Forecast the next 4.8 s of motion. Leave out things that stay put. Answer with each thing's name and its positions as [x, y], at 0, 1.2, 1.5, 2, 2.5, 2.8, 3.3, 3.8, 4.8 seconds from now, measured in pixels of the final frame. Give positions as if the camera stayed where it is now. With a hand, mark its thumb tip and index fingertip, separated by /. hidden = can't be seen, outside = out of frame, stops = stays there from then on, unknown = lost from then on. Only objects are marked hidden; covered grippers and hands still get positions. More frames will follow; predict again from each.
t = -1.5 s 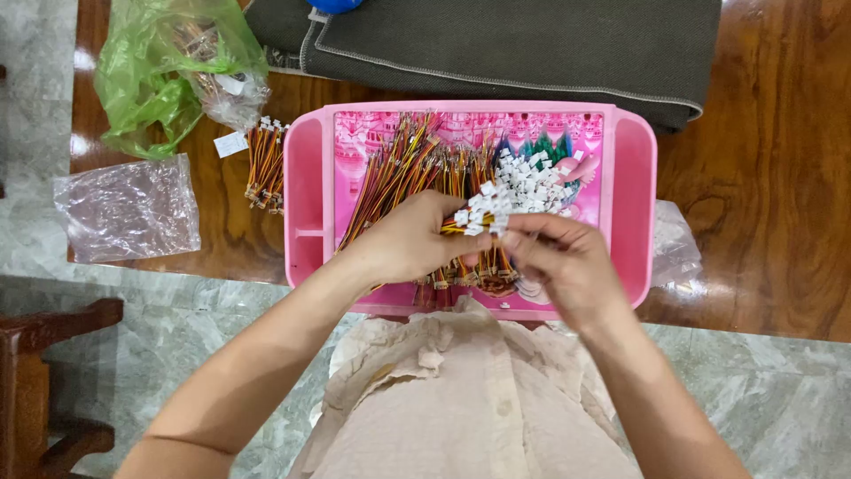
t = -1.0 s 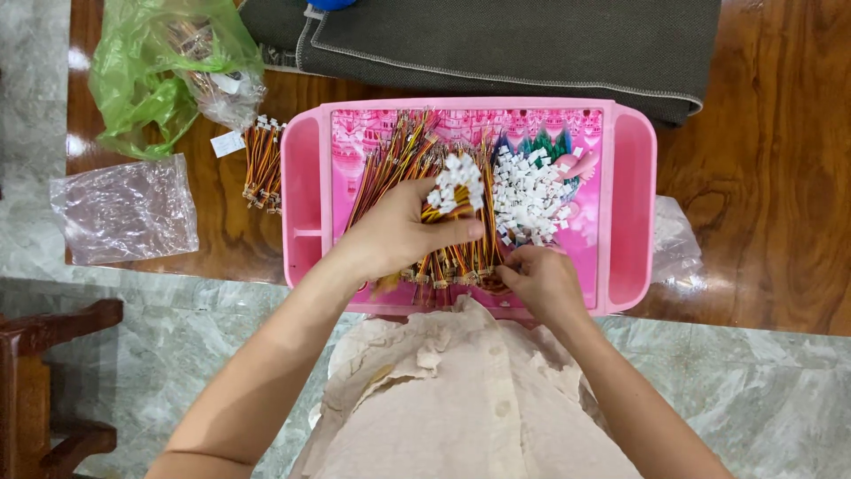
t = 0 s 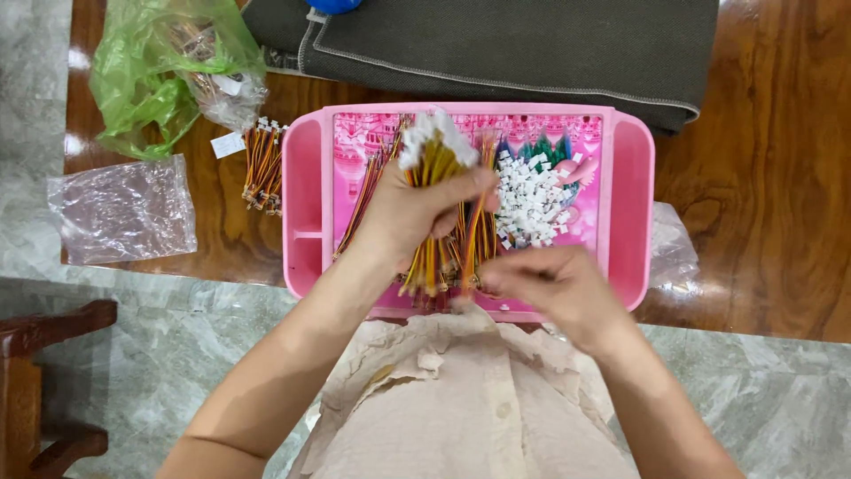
bundle of wires with white connectors: [432, 173] [465, 220] [465, 224] [470, 233] [475, 236] [475, 238] [482, 238] [480, 232] [484, 224]
red, yellow and black wire lead: [473, 226] [447, 274] [447, 279] [438, 285] [429, 285] [427, 287] hidden hidden hidden
left hand: [497, 176]/[482, 185] [507, 249]/[499, 245] [510, 260]/[500, 255] [503, 280]/[499, 271] [495, 277]/[491, 271] [495, 280]/[489, 273] [490, 269]/[490, 259] [488, 258]/[490, 250] [475, 241]/[502, 203]
right hand: [485, 276]/[476, 265] [533, 231]/[520, 217] [523, 245]/[512, 227] [526, 256]/[519, 237] [529, 265]/[525, 247] [523, 267]/[521, 249] [510, 264]/[516, 251] [508, 250]/[512, 239] [560, 186]/[548, 190]

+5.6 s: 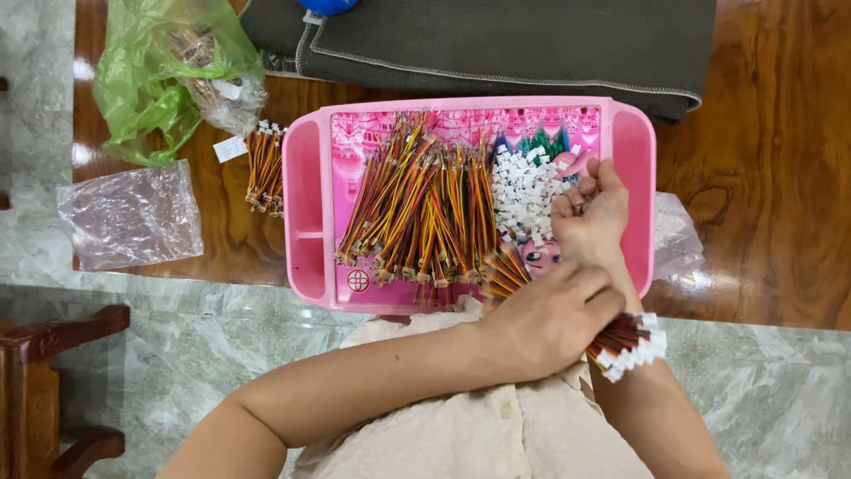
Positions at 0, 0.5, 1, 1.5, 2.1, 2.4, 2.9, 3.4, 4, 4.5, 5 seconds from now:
bundle of wires with white connectors: [592, 323] [589, 303] [588, 292] [588, 316] [411, 167] [415, 182] [441, 241] [428, 238] [458, 233] [451, 227] [476, 233]
red, yellow and black wire lead: hidden hidden hidden hidden hidden hidden [495, 250] [496, 225] [502, 192] [503, 210] [488, 293]
left hand: [603, 317]/[617, 299] [600, 298]/[610, 286] [607, 269]/[616, 257] [605, 299]/[610, 286] [471, 185]/[477, 172] [451, 184]/[450, 187] [477, 261]/[474, 260] [476, 240]/[478, 253] [500, 249]/[489, 249] [507, 234]/[493, 234] [521, 256]/[511, 255]
right hand: [610, 164]/[594, 168] [602, 168]/[585, 171] [598, 150]/[581, 153] [588, 156]/[574, 164] [515, 249]/[518, 250] [475, 272]/[486, 272] [517, 269]/[504, 281] [519, 275]/[520, 285] [519, 265]/[521, 292] [496, 297]/[493, 305] [556, 218]/[535, 211]

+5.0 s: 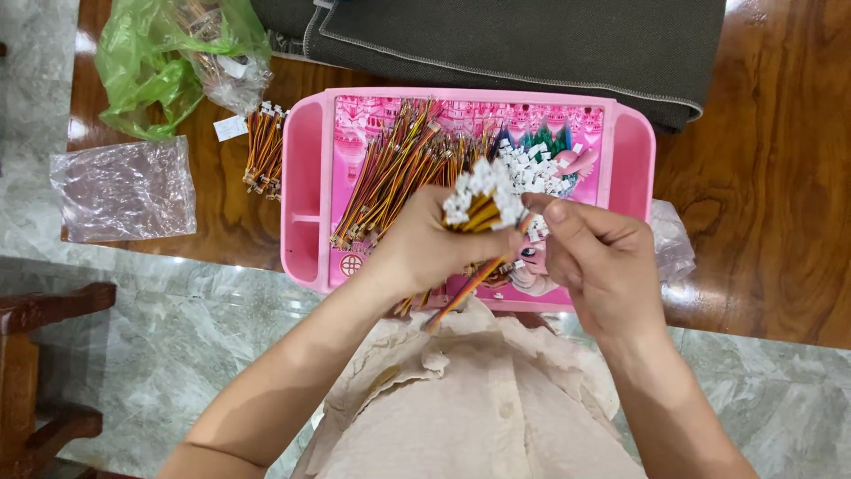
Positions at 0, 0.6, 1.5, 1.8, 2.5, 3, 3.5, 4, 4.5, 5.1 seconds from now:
bundle of wires with white connectors: [471, 216] [459, 217] [460, 212] [452, 210] [454, 216] [450, 214] [427, 207] [431, 210] [431, 211] [442, 193]
red, yellow and black wire lead: [479, 277] [455, 284] [441, 270] [433, 265] [433, 268] [431, 266] [413, 262] [418, 263] [419, 265] [424, 248]
left hand: [514, 242]/[504, 240] [516, 245]/[507, 243] [505, 231]/[499, 243] [495, 230]/[485, 243] [499, 245]/[488, 247] [497, 244]/[489, 245] [479, 228]/[468, 233] [481, 233]/[470, 238] [480, 233]/[466, 240] [486, 217]/[479, 219]
right hand: [551, 204]/[530, 198] [533, 202]/[513, 210] [542, 198]/[507, 199] [530, 230]/[520, 204] [526, 227]/[513, 208] [519, 244]/[506, 217] [554, 205]/[544, 202] [497, 185]/[526, 157] [493, 182]/[503, 178] [519, 156]/[511, 167]

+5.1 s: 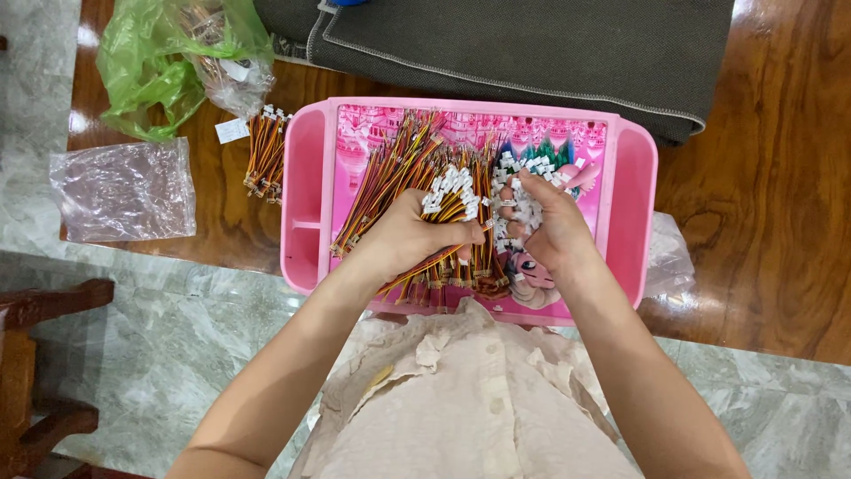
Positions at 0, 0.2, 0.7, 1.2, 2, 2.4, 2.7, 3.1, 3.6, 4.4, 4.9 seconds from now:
bundle of wires with white connectors: [444, 210] [436, 208] [439, 206] [456, 210] [460, 208] [465, 208] [466, 211] [468, 211] [461, 215] [465, 221] [410, 212]
handful of small white connectors: [524, 213] [523, 211] [528, 225] [543, 258] [549, 258] [552, 258] [549, 241] [546, 238] [537, 241] [527, 242] [546, 246]
left hand: [488, 235]/[481, 237] [477, 230]/[473, 231] [482, 226]/[476, 227] [493, 246]/[485, 244] [486, 259]/[476, 251] [482, 252]/[474, 245] [481, 244]/[468, 232] [480, 235]/[476, 231] [474, 236]/[472, 227] [471, 239]/[476, 218] [433, 241]/[423, 213]
right hand: [521, 172]/[513, 181] [517, 179]/[503, 177] [518, 199]/[499, 190] [520, 234]/[505, 217] [509, 244]/[503, 224] [511, 243]/[503, 224] [505, 246]/[502, 228] [502, 237]/[506, 224] [493, 235]/[495, 227] [484, 240]/[487, 233] [547, 192]/[514, 210]

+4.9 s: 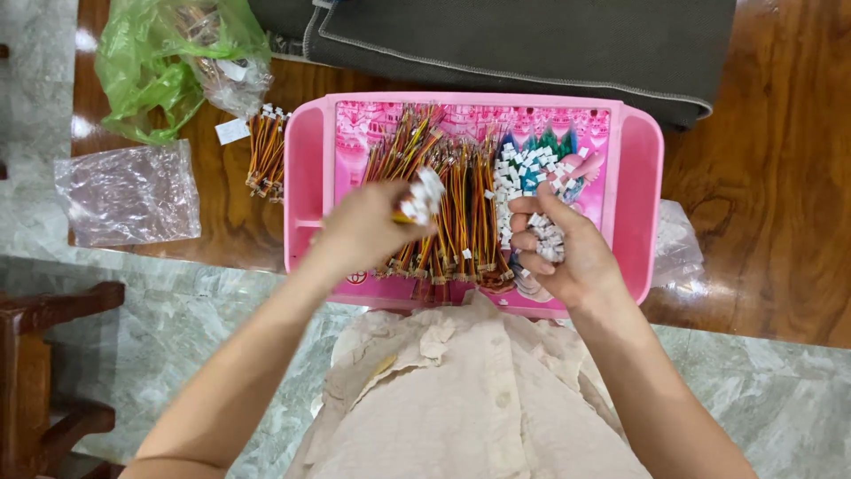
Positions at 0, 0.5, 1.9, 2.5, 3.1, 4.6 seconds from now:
bundle of wires with white connectors: [407, 209] [423, 226] [458, 211] [455, 220] [452, 223] [462, 220]
red, yellow and black wire lead: hidden [457, 212] [460, 283] [447, 285] [432, 286] [415, 279]
handful of small white connectors: [545, 238] hidden hidden [551, 278] [550, 276] [560, 281]
left hand: [431, 237]/[421, 209] [459, 254]/[447, 241] [509, 237]/[496, 236] [508, 246]/[496, 245] [498, 258]/[490, 251] [485, 267]/[478, 257]
right hand: [545, 184]/[513, 203] [453, 247]/[457, 277] [532, 219]/[521, 221] [537, 210]/[517, 239] [523, 234]/[506, 222] [514, 256]/[504, 236]

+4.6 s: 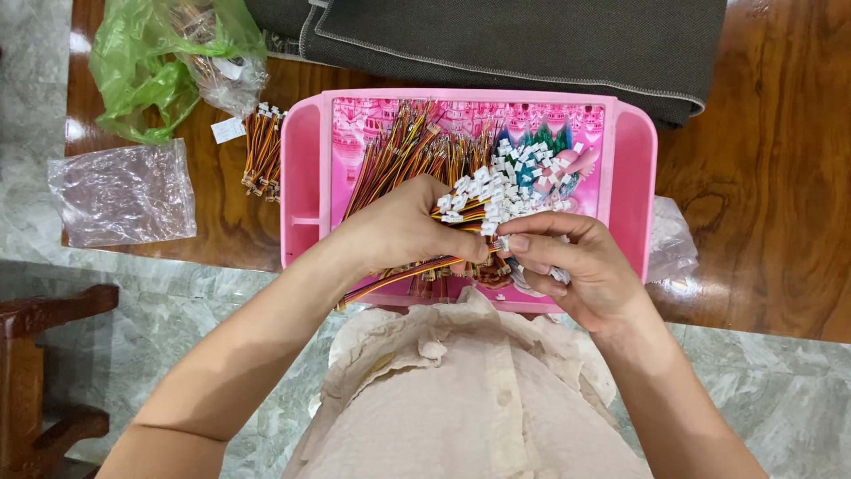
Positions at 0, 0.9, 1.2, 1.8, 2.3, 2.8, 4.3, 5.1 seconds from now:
bundle of wires with white connectors: [461, 210] [463, 215] [452, 215] [374, 182] [433, 232] [410, 217] [457, 222] [432, 165]
red, yellow and black wire lead: hidden hidden hidden hidden hidden [473, 223] [518, 207] [480, 219]
handful of small white connectors: [558, 271] [551, 241] [538, 246] [544, 260] [536, 284] [528, 308] hidden hidden
left hand: [485, 257]/[478, 248] [488, 245]/[484, 243] [477, 246]/[471, 245] [401, 205]/[404, 194] [438, 258]/[426, 249] [434, 238]/[427, 248] [515, 245]/[501, 238] [493, 170]/[490, 173]
right hand: [514, 247]/[503, 228] [503, 235]/[505, 222] [494, 240]/[493, 230] [512, 211]/[508, 211] [486, 229]/[478, 246] [481, 281]/[480, 294] [506, 263]/[494, 268] [465, 299]/[460, 304]

